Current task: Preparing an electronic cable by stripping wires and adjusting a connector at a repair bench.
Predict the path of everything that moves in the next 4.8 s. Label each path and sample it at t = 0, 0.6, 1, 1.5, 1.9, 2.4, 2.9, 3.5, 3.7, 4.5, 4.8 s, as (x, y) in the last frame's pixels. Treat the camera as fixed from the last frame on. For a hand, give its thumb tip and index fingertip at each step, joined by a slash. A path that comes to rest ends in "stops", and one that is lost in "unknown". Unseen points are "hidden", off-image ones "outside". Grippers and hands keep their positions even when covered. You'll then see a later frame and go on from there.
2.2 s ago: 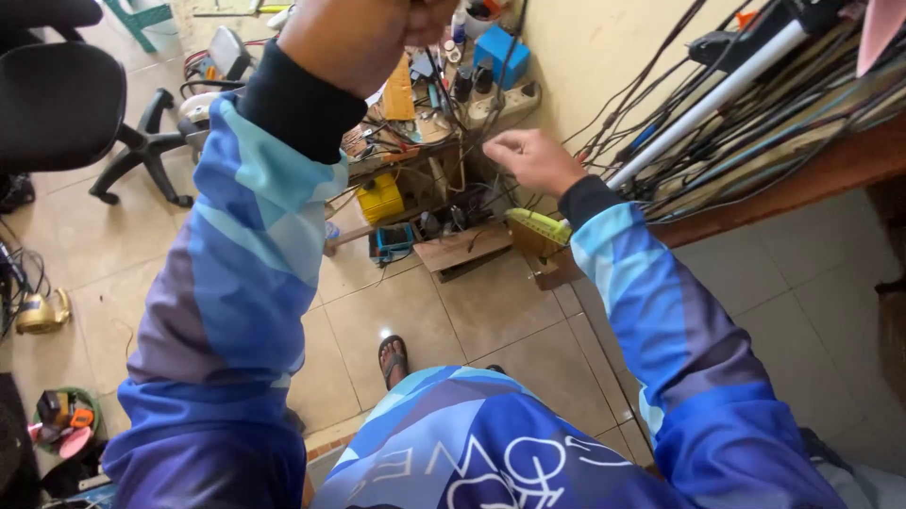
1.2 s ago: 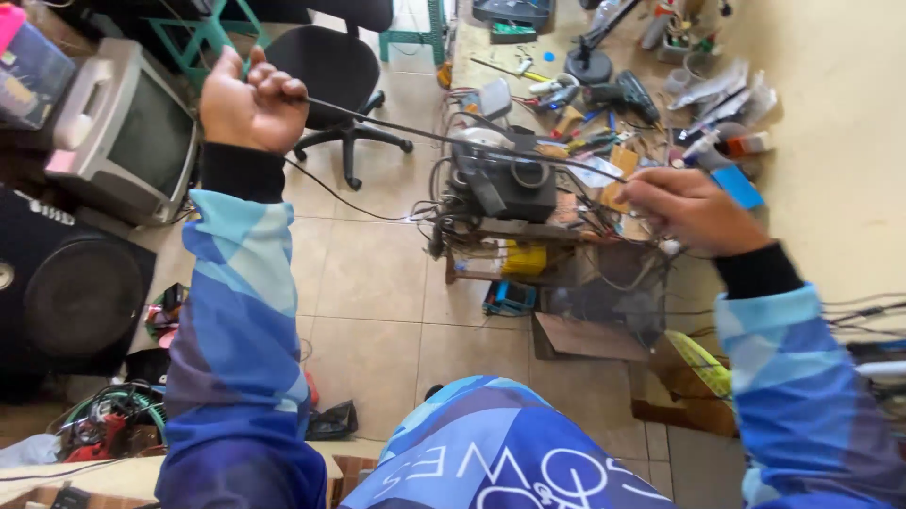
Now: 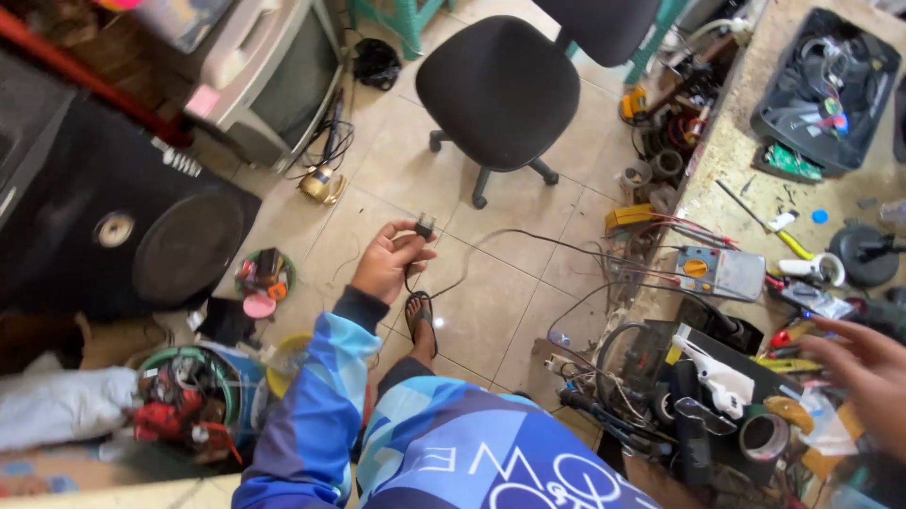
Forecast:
black power cord with plug and white connector: (474, 247) (591, 107) (669, 92) (727, 83) (751, 54) (709, 80) (668, 82) (702, 79) (681, 44) (645, 59) (652, 68)
black office chair: (498, 92) (498, 92) (498, 92) (498, 92) (498, 92) (507, 87) (484, 91) (483, 83) (469, 74) hidden hidden
left hand: (421, 240)/(413, 225) (610, 190)/(590, 176) (678, 109)/(660, 92) (727, 96)/(709, 81) (755, 62)/(746, 42) (665, 22)/(674, 19) outside outside outside outside outside
right hand: (758, 333)/(778, 307) (610, 207)/(609, 179) (688, 151)/(697, 132) (753, 122)/(751, 121) (773, 96)/(756, 98) (757, 121)/(743, 133) (729, 157)/(714, 165) (788, 153)/(783, 154) (782, 145)/(783, 141) (745, 111)/(743, 110) (726, 124)/(727, 119)

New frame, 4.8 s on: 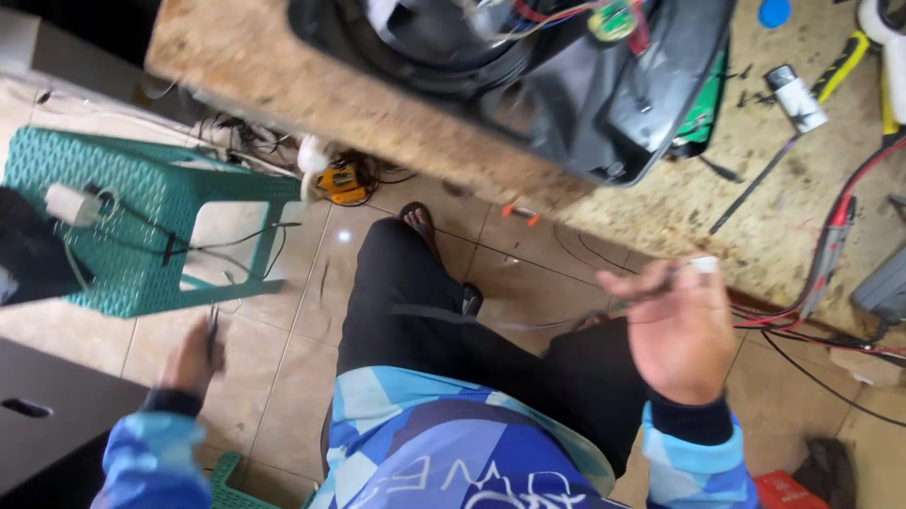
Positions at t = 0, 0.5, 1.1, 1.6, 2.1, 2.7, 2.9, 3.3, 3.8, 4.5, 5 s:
black power cord with plug and white connector: (425, 312) (450, 398) (607, 330) (626, 293) (610, 276) (642, 279) (653, 271) (655, 274) (650, 273) (661, 278) (640, 254)
red and black test probes of digital multimeter: (825, 262) (825, 262) (825, 262) (825, 262) (814, 250) (833, 248) (806, 244) (815, 275) (808, 220) (770, 214) (770, 214)
left hand: (210, 329)/(220, 344) (356, 311)/(370, 293) (633, 337)/(623, 344) (641, 296)/(645, 291) (643, 285)/(641, 271) (709, 226)/(714, 218) (710, 214)/(719, 209) (713, 228)/(721, 218) (707, 226)/(709, 211) (716, 224)/(721, 210) (689, 202)/(697, 199)
right hand: (683, 273)/(674, 276) (589, 372)/(580, 366) (624, 347)/(607, 342) (651, 326)/(629, 312) (795, 284)/(847, 265) (842, 288)/(869, 274) (807, 279)/(826, 273) (839, 312)/(857, 304) (834, 278)/(896, 246) (735, 309)/(784, 326) (722, 307)/(735, 298)

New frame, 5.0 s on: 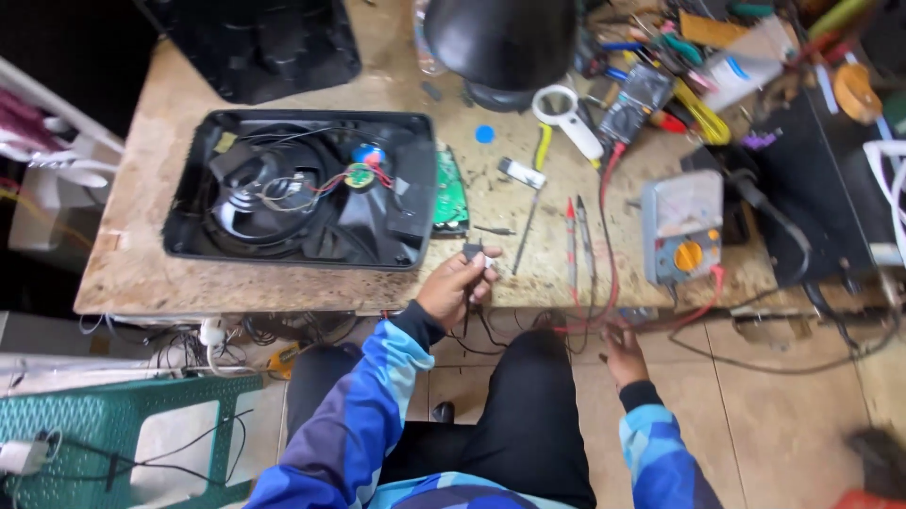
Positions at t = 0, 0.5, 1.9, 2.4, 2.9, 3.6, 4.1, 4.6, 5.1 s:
black power cord with plug and white connector: (474, 304) (546, 335) (569, 333) (562, 324) (518, 298) (488, 313) (483, 322) stops
red and black test probes of analog multimeter: hidden hidden hidden hidden hidden (631, 359) (571, 329) (575, 329) (576, 338)
left hand: (481, 255)/(494, 250) (570, 355)/(565, 339) (606, 346)/(588, 345) (595, 338)/(580, 338) (534, 317)/(540, 285) (517, 280)/(515, 272) (518, 270)/(517, 262) (526, 291)/(527, 272) (526, 296)/(528, 277)
right hand: (603, 326)/(617, 316) (637, 351)/(633, 353) unknown

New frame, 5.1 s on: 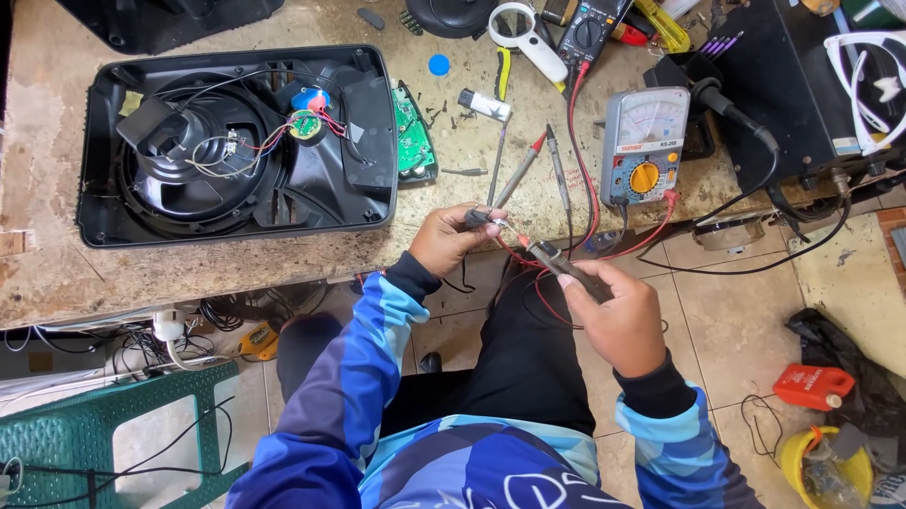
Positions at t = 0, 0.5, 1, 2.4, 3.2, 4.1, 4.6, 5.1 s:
red and black test probes of analog multimeter: (559, 264) (579, 263) (570, 252) (557, 257) (557, 251) (567, 261) (564, 239) (568, 243)
left hand: (503, 230)/(503, 211) (511, 244)/(516, 230) (504, 234)/(510, 221) (497, 222)/(503, 213) stops
right hand: (570, 280)/(572, 269) (585, 273)/(584, 264) (577, 261)/(575, 249) (530, 246)/(536, 233) (534, 239)/(536, 229) (548, 239)/(540, 226) (538, 246)/(538, 239) (546, 247)/(548, 243)

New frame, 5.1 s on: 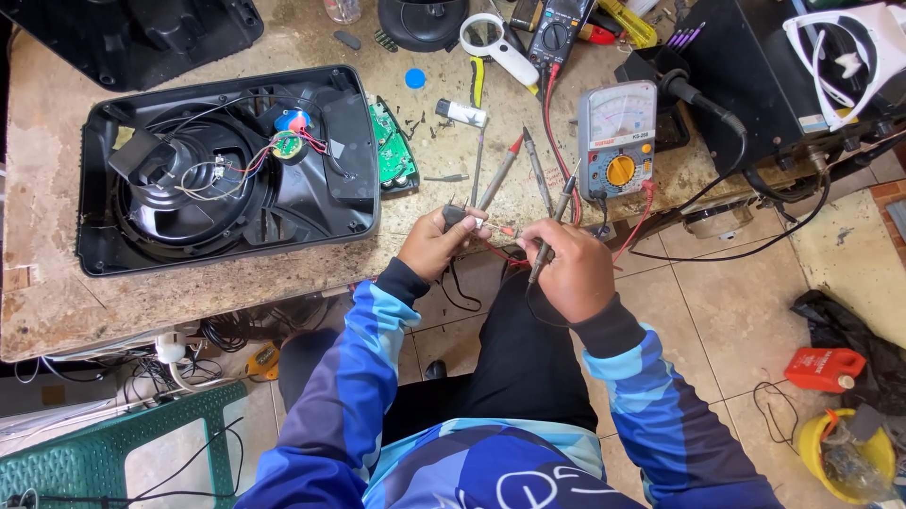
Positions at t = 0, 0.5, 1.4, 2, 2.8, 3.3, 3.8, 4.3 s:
black power cord with plug and white connector: (454, 276) (454, 276) (452, 274) (451, 271) (394, 268) (313, 342) (375, 414) (332, 331)
red and black test probes of analog multimeter: (542, 238) (537, 237) (502, 253) (513, 243) (510, 168) (520, 178) stops
left hand: (474, 218)/(485, 214) (477, 221)/(487, 219) (481, 225)/(483, 231) (480, 220)/(483, 223) (391, 223)/(402, 207) (253, 310)/(269, 284) (87, 464)/(93, 466) outside
right hand: (526, 244)/(527, 240) (520, 244)/(522, 241) (482, 244)/(476, 225) (495, 237)/(491, 217) (501, 171)/(488, 136) (347, 334)/(351, 316) (469, 262)/(456, 253) (750, 188)/(754, 197)

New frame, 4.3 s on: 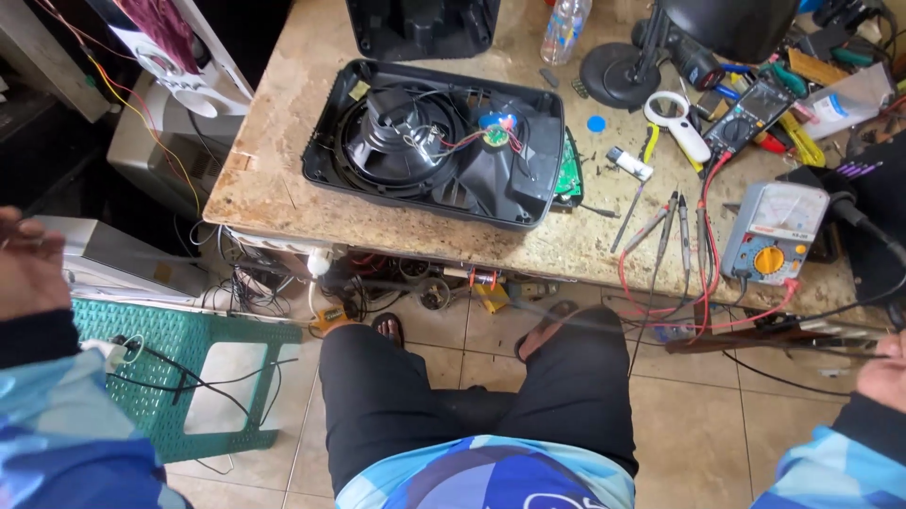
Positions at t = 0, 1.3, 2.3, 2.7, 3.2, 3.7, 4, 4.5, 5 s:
black power cord with plug and white connector: (481, 294) (442, 289) (436, 277) (431, 292) (432, 285) (432, 287) (442, 286) stops
left hand: outside/(2, 200) (248, 112)/(225, 88) (248, 117)/(226, 96) (241, 113)/(219, 90) (234, 110)/(217, 91) (234, 114)/(226, 100) (234, 115)/(230, 104) stops
right hand: (895, 323)/(897, 333) (563, 229)/(558, 244) (548, 234)/(561, 228) (547, 225)/(557, 220) (549, 226)/(555, 220) (549, 225)/(559, 220) (563, 229)/(569, 213) (585, 226)/(569, 219) (584, 229)/(577, 222)

